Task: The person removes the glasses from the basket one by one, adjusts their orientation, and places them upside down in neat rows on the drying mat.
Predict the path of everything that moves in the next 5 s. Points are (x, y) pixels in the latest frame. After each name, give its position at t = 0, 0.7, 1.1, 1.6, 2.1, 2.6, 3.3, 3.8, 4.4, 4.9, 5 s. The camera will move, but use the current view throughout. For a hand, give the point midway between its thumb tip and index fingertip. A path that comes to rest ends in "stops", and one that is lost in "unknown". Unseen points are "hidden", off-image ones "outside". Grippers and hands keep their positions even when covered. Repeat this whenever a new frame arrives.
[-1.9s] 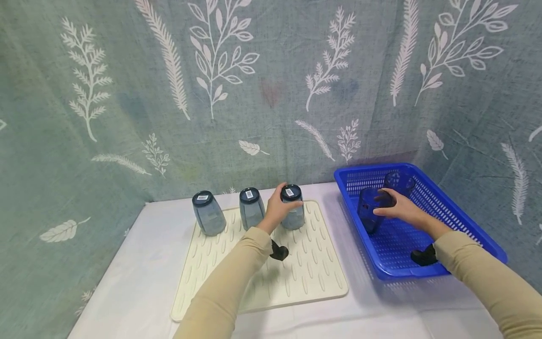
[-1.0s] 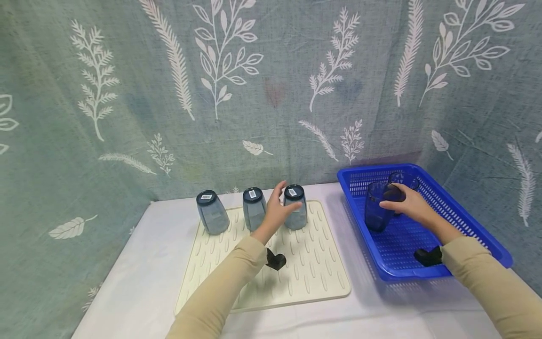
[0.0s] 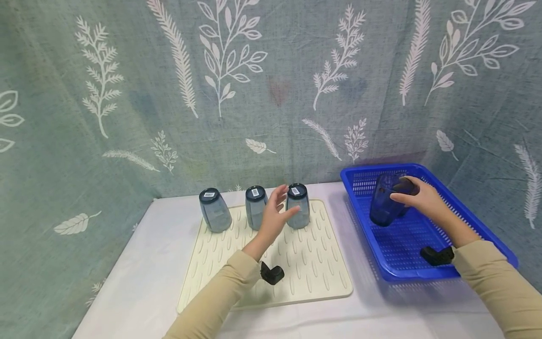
translucent blue-gray glass: (388, 200) (389, 192) (386, 186) (386, 182) (377, 181) (364, 187) (345, 196) (332, 201) (322, 202) (317, 201) (316, 201)
left hand: (282, 195) (285, 202) (283, 206) (286, 206) (288, 206) (290, 206) (287, 209) (284, 210) (286, 212) stops
right hand: (387, 185) (391, 176) (391, 171) (392, 164) (385, 165) (370, 170) (350, 178) (338, 184) (327, 190) stops

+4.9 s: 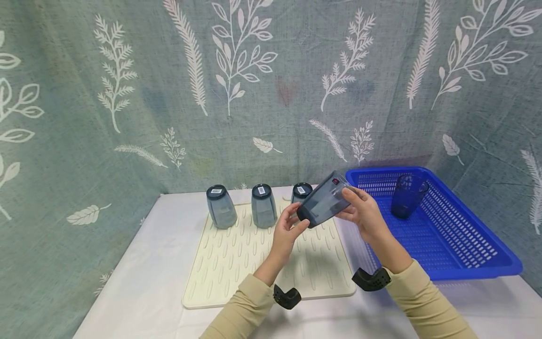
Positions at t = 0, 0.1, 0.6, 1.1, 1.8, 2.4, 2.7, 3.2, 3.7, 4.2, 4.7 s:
translucent blue-gray glass: (324, 200) (323, 200) (319, 198) (314, 199) (308, 201) (304, 203) (302, 205) (295, 208) (286, 213) (270, 215) (252, 218)
left hand: (294, 211) (293, 211) (291, 210) (288, 208) (284, 208) (280, 208) (277, 208) (272, 203) (265, 204) (253, 204) (239, 205)
right hand: (332, 190) (331, 190) (328, 190) (324, 189) (318, 190) (314, 193) (312, 196) (312, 203) (317, 204) (318, 206) (326, 205)

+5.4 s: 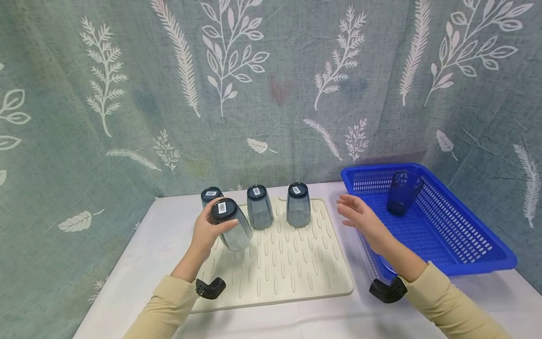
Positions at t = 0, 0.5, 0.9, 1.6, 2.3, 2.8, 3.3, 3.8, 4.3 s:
translucent blue-gray glass: (232, 224) (222, 227) (215, 232) (210, 242) (209, 250) (209, 255) stops
left hand: (220, 208) (210, 211) (204, 215) (197, 225) (196, 232) (197, 238) (197, 241) stops
right hand: (329, 201) (345, 192) (363, 181) (386, 168) (401, 167) (406, 169) (412, 171) (416, 177) (410, 178)

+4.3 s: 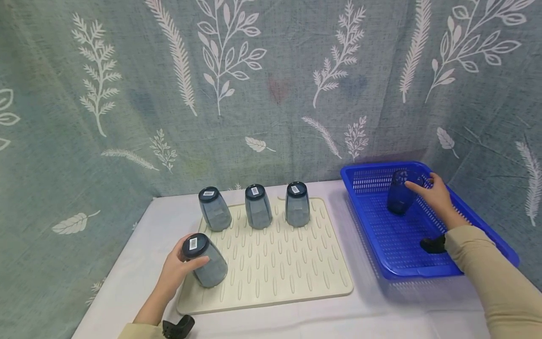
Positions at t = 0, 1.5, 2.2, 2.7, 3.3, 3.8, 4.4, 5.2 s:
translucent blue-gray glass: (404, 192) (403, 192) (403, 193) (401, 191) (399, 188) (397, 188) (394, 187) (387, 185)
right hand: (411, 177) (400, 180) (399, 179) (396, 175) (392, 171) (395, 169) (394, 167) (387, 164)

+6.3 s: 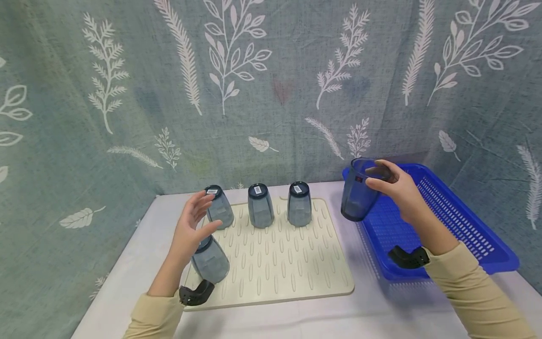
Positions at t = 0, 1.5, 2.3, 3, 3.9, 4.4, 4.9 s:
translucent blue-gray glass: (362, 190) (331, 199) (322, 203) (314, 207) (305, 208) (301, 205) (300, 204)
left hand: (203, 205) (250, 212) (265, 215) (277, 218) (284, 219) stops
right hand: (360, 169) (330, 179) (321, 184) (313, 188) (305, 187) stops

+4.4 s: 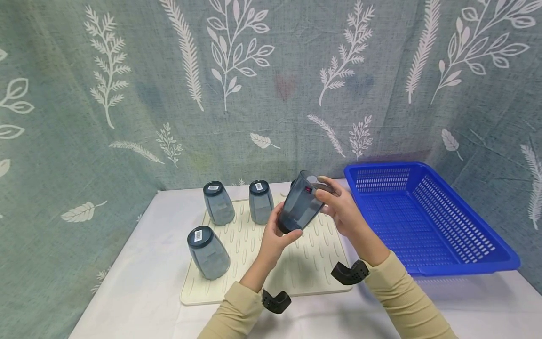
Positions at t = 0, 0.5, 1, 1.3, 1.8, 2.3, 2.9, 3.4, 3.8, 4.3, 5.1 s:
translucent blue-gray glass: (302, 202) (301, 202) (297, 202) (295, 203) (291, 204) (290, 204) (290, 206) (289, 210) (285, 215) (267, 229) (264, 233)
left hand: (284, 214) (283, 212) (278, 211) (276, 211) (267, 208) (264, 207) (260, 204) (257, 203) (256, 203) (262, 209) (259, 213)
right hand: (306, 183) (306, 181) (305, 186) (306, 187) (305, 194) (307, 199) (304, 209) (300, 218) (296, 225) (304, 220) (308, 213)

